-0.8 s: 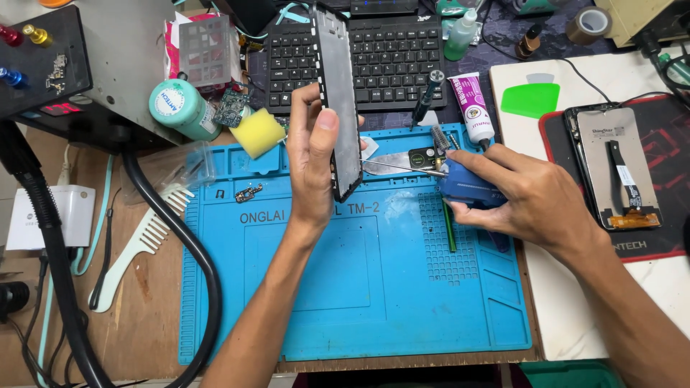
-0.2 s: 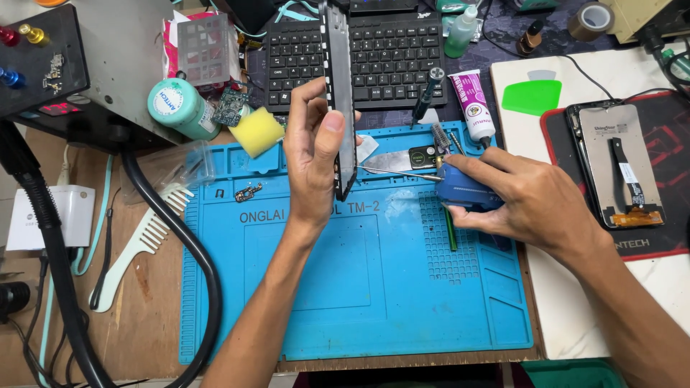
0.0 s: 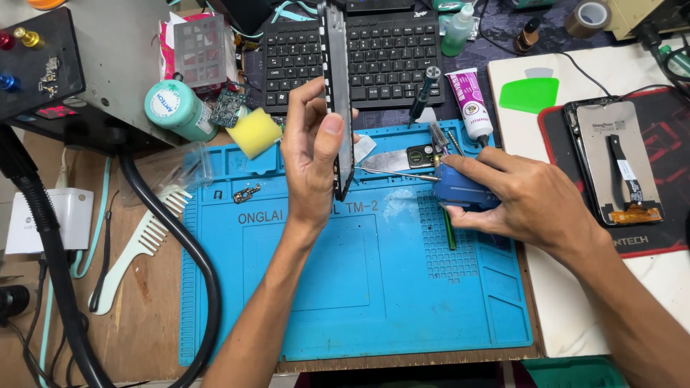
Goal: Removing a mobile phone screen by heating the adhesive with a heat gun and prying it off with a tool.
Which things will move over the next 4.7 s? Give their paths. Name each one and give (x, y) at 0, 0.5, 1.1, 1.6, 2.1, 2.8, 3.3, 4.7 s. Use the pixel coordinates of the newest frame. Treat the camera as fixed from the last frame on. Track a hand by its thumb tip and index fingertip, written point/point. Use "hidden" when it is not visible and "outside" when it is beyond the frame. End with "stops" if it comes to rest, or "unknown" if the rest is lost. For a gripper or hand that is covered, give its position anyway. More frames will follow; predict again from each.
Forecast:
phone frame with silver plate: (336, 97) (349, 98) (340, 97) (364, 110) (365, 117) (370, 130) (369, 137) (408, 191)
blue rotary glue remover tool: (464, 186) (465, 190) (461, 200) (451, 206) (452, 204) (472, 180) (471, 178) (547, 122)
left hand: (335, 120)/(328, 85) (339, 127)/(348, 91) (299, 109)/(364, 94) (325, 114)/(391, 108) (327, 111)/(394, 110) (326, 127)/(402, 129) (327, 129)/(404, 132) (412, 161)/(413, 147)
right hand: (449, 213)/(448, 160) (449, 216)/(447, 161) (449, 224)/(440, 171) (438, 224)/(433, 178) (438, 225)/(434, 175) (455, 188)/(463, 142) (450, 187)/(461, 141) (514, 126)/(563, 95)

